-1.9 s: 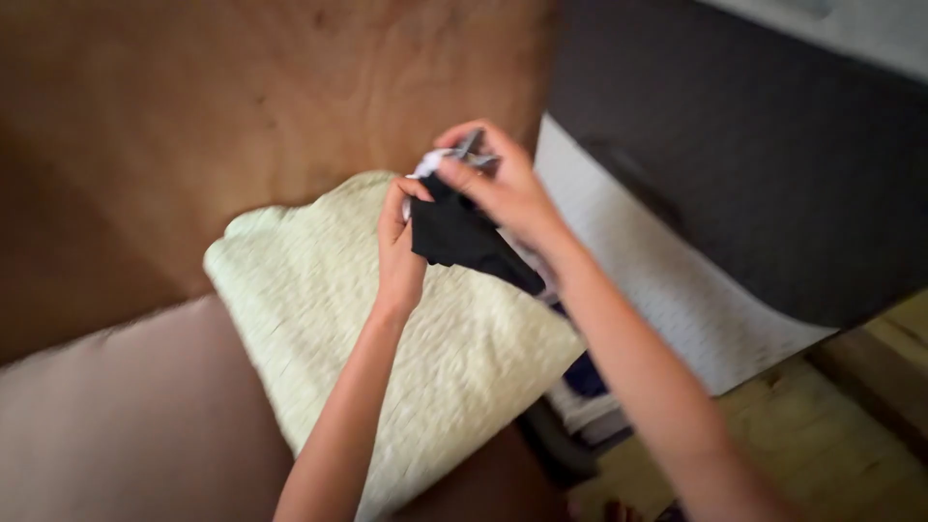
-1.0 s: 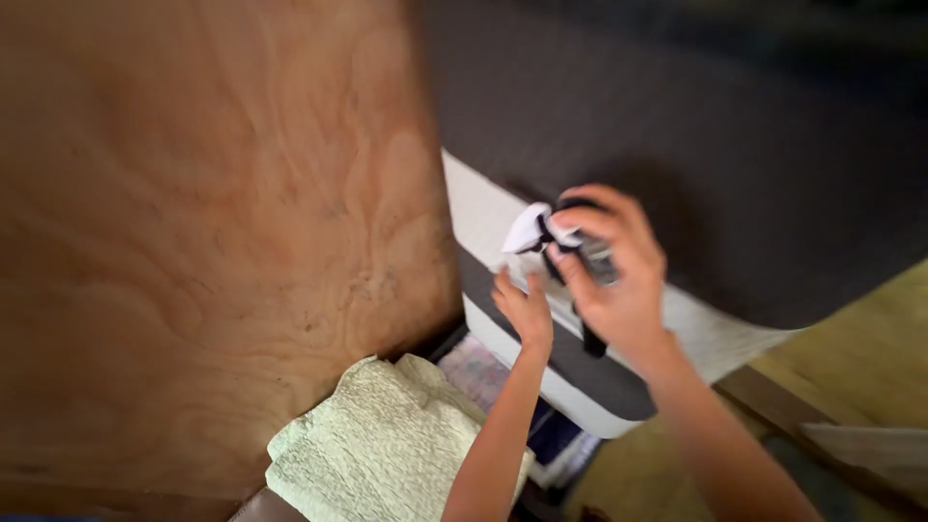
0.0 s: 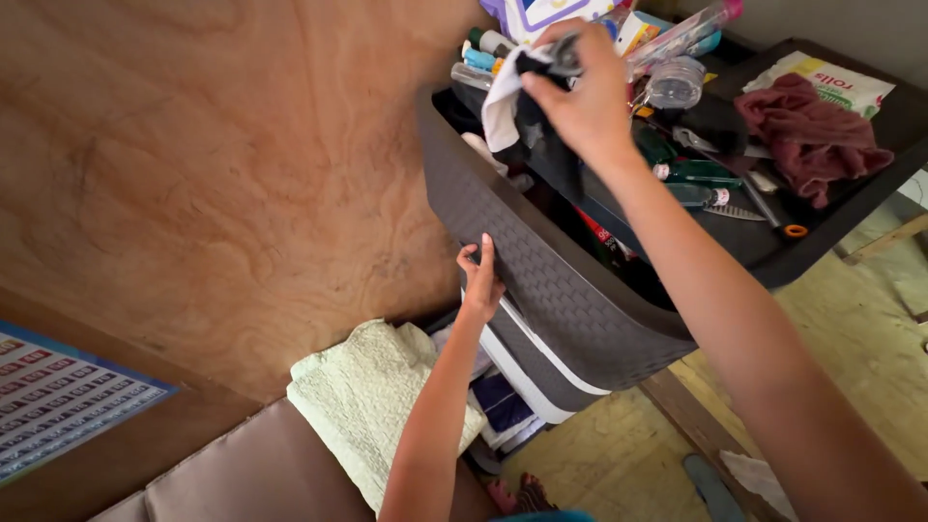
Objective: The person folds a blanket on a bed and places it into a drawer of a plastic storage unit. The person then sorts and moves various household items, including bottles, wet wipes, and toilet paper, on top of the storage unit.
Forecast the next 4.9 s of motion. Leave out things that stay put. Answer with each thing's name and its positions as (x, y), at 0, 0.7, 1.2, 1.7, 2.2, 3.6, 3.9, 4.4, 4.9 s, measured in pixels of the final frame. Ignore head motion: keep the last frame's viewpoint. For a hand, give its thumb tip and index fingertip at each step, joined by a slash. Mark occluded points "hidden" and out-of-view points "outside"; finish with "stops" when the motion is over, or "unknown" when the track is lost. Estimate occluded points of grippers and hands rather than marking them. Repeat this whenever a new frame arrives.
dark gray plastic drawer with small items: (529, 261) (536, 263) (544, 288) (515, 292) (527, 275) hidden hidden hidden hidden
pale green quilted blanket: (377, 406) (377, 406) (377, 406) (377, 406) (377, 406) (392, 412) (401, 422) (432, 382) (447, 369)
left hand: (486, 239)/(478, 246) (479, 198)/(466, 169) (519, 187)/(509, 175) (490, 195)/(465, 191) (502, 201)/(493, 197) (417, 498)/(424, 509) (417, 478)/(414, 486) (458, 432)/(467, 432) (484, 484)/(478, 490)
right hand: (527, 81)/(548, 48) (532, 185)/(521, 182) (556, 205)/(551, 190) (555, 218)/(549, 207) (529, 210)/(539, 195) (450, 400)/(456, 390) (446, 404)/(447, 396) (458, 372)/(453, 349) (433, 452)/(435, 458)

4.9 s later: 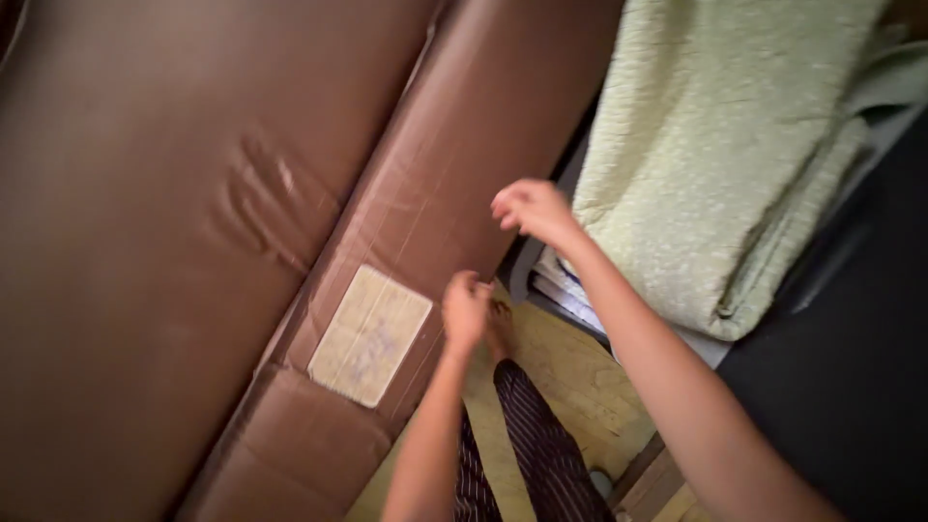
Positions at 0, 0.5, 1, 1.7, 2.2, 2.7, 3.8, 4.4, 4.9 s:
brown folding mattress: (246, 232) (246, 232) (173, 199) outside outside hidden hidden hidden hidden
left hand: (484, 289)/(471, 280) (376, 310)/(373, 305) (177, 372)/(225, 367) outside unknown
right hand: (505, 197)/(496, 205) (407, 268)/(416, 263) (319, 244)/(340, 255) outside unknown

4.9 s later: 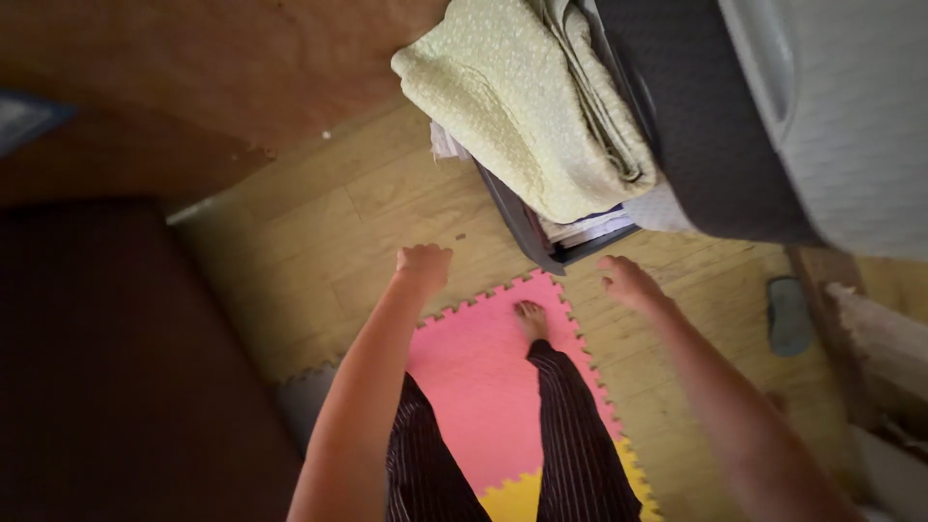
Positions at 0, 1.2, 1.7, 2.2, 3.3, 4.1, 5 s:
pale green quilted blanket: (529, 101) (529, 101) (529, 101) (529, 101) (529, 101) (528, 112) (457, 100)
translucent plastic container with white tissue: (447, 142) (446, 142) (394, 147) (355, 174) stops
dark gray plastic drawer with folded linens: (529, 218) (529, 218) (529, 218) (529, 218) (488, 230) (507, 325) (507, 325)
left hand: (438, 269)/(445, 261) (455, 150)/(439, 146) (403, 154)/(397, 147) (458, 155)/(462, 161) (471, 178)/(472, 169) (486, 197)/(508, 206) (482, 215)/(497, 208)
right hand: (605, 278)/(605, 262) (455, 164)/(465, 147) (424, 190)/(419, 177) (491, 208)/(513, 202) (562, 190)/(573, 197) (555, 193)/(567, 178) unknown

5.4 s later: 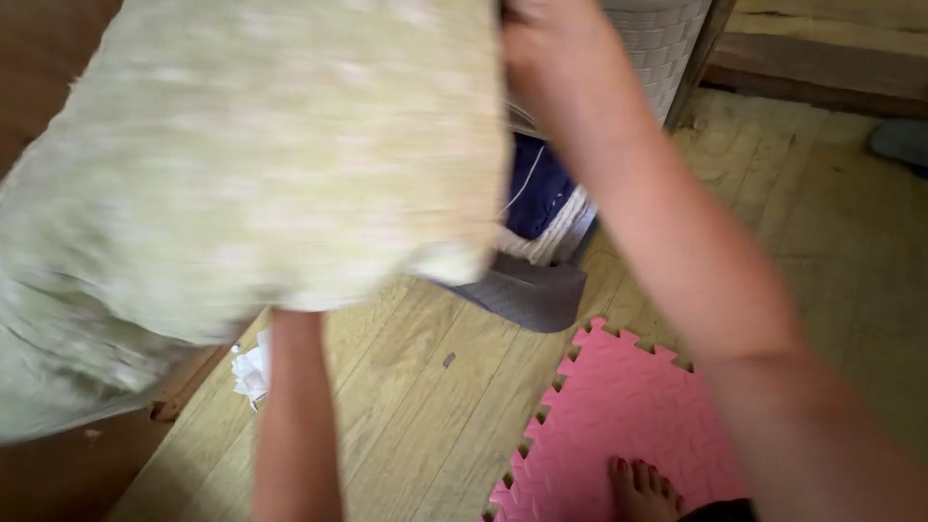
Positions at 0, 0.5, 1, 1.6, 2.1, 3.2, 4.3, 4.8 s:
pale green quilted blanket: (276, 174) (407, 253) (431, 252) (426, 213) (446, 212) (448, 224) (446, 168) (450, 151)
left hand: (381, 241)/(402, 225) (304, 287)/(327, 266) (295, 310)/(322, 277) (291, 274)/(322, 240) (244, 196)/(212, 187) (314, 190)/(328, 197) (355, 115)/(322, 78) unknown

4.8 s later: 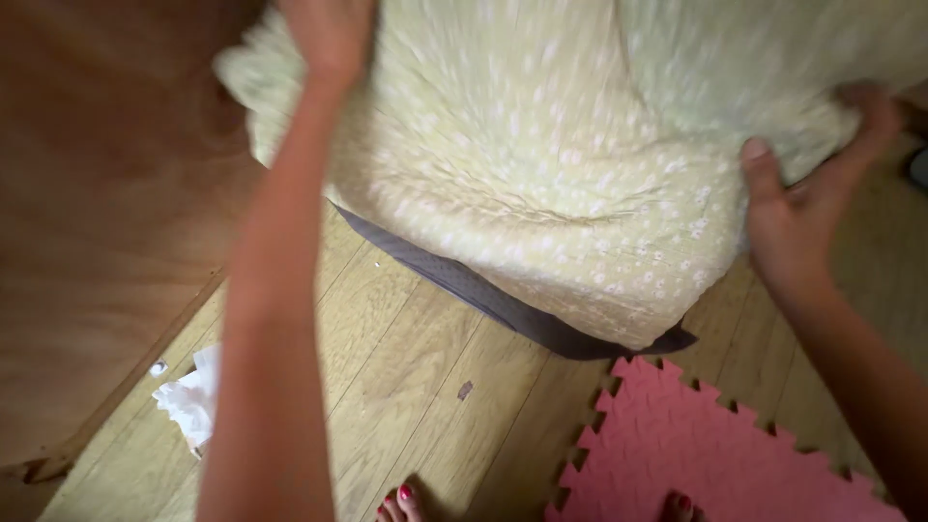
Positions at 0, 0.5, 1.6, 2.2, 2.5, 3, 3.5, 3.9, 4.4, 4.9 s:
pale green quilted blanket: (544, 152) (534, 154) (565, 112) (522, 117) (512, 132) (508, 135) (508, 126) (503, 140) (500, 133) (482, 153)
right hand: (754, 158)/(855, 105) (643, 267)/(631, 224) (685, 161)/(740, 41) (601, 157)/(629, 89) (582, 163)/(610, 105) (568, 151)/(601, 101) (652, 157)/(690, 128) (657, 181)/(695, 167) (659, 213)/(671, 184) (657, 193)/(679, 167)

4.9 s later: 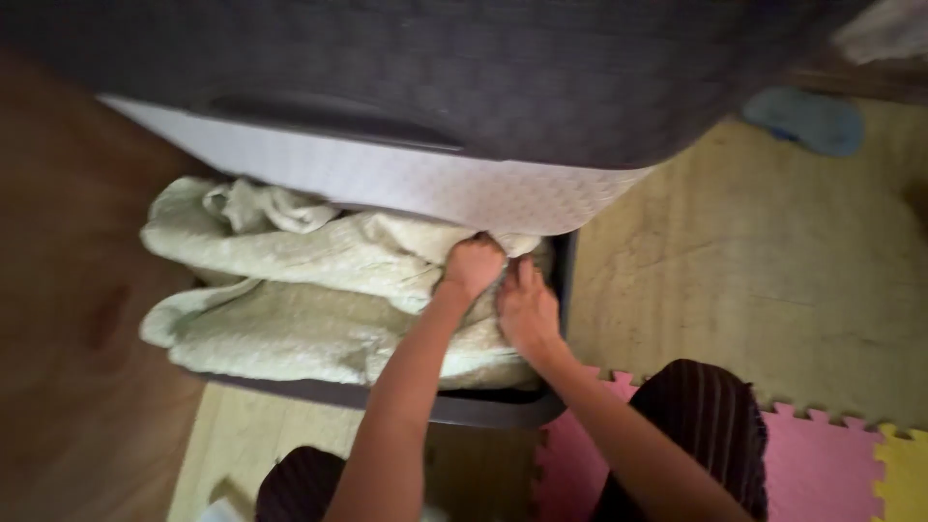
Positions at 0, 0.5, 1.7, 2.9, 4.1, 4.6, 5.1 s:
pale green quilted blanket: (348, 290) (345, 291) (351, 289) (372, 287) (353, 296) (362, 287) (367, 291)
left hand: (493, 247)/(487, 244) (490, 277)/(488, 244) (490, 266)/(486, 230) (385, 260)/(349, 236) (333, 313)/(288, 283) (334, 322)/(297, 291) (306, 287)/(269, 258)
right hand: (501, 281)/(511, 253) (515, 261)/(514, 259) (504, 210)/(521, 195) (493, 197)/(498, 184) (274, 293)/(268, 237) (270, 238)/(297, 197) (281, 221)/(306, 196)

